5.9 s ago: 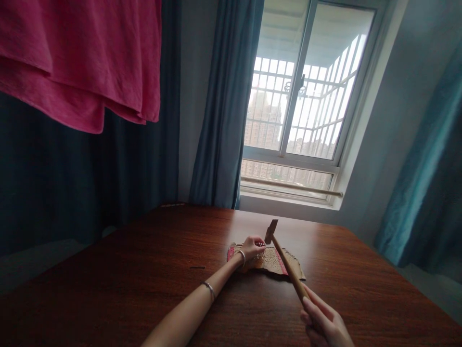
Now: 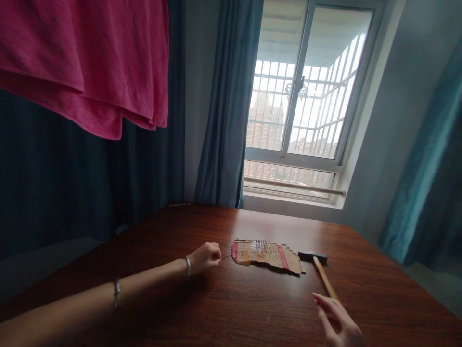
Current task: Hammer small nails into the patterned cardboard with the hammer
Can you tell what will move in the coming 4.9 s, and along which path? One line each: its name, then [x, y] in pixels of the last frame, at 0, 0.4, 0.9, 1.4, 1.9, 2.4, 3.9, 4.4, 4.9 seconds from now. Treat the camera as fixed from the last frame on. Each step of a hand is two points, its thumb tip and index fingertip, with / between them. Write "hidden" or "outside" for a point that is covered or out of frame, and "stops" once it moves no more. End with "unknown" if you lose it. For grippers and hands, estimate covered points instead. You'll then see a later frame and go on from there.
wooden-handled hammer: [326, 281] [326, 281] [326, 281] [326, 281] [326, 281] [326, 281] [326, 281] [309, 272] [290, 262]
small dark nail: [224, 257] [256, 269] [257, 264] [272, 239] [270, 243] stops
left hand: [219, 259]/[218, 263] [254, 271]/[253, 274] [253, 270]/[254, 270] [250, 225]/[253, 227] [255, 226]/[260, 231] [268, 240]/[268, 238] [268, 243]/[269, 242] stops

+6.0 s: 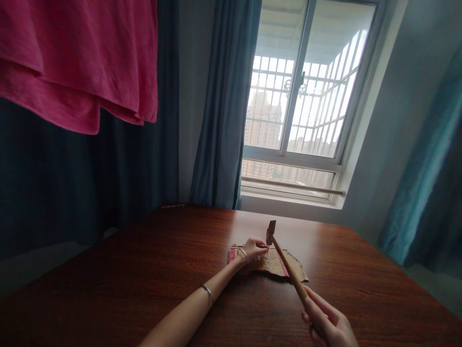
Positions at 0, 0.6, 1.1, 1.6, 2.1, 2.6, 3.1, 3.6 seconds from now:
wooden-handled hammer: [289, 270] [289, 271] [291, 266] [291, 270] [291, 268] [291, 268] [302, 267] [321, 278]
right hand: [307, 297]/[301, 286] [309, 298]/[300, 286] [312, 298]/[302, 285] [311, 299]/[301, 286] [311, 299]/[302, 286] [310, 299]/[302, 287] [319, 299]/[317, 289] [337, 304]/[340, 302]

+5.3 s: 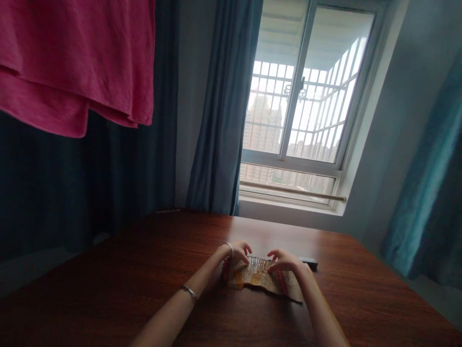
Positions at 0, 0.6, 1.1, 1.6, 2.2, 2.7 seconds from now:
patterned cardboard piece: [262, 276] [262, 276] [262, 276] [263, 274] [306, 259] [364, 298]
left hand: [249, 265]/[251, 256] [249, 265]/[252, 257] [249, 265]/[253, 258] [249, 263]/[251, 260] [242, 230]/[242, 232] [259, 273]/[252, 248]
right hand: [271, 272]/[269, 256] [271, 273]/[270, 262] [272, 270]/[269, 262] [271, 270]/[272, 272] [313, 256]/[309, 254] [377, 296]/[372, 299]

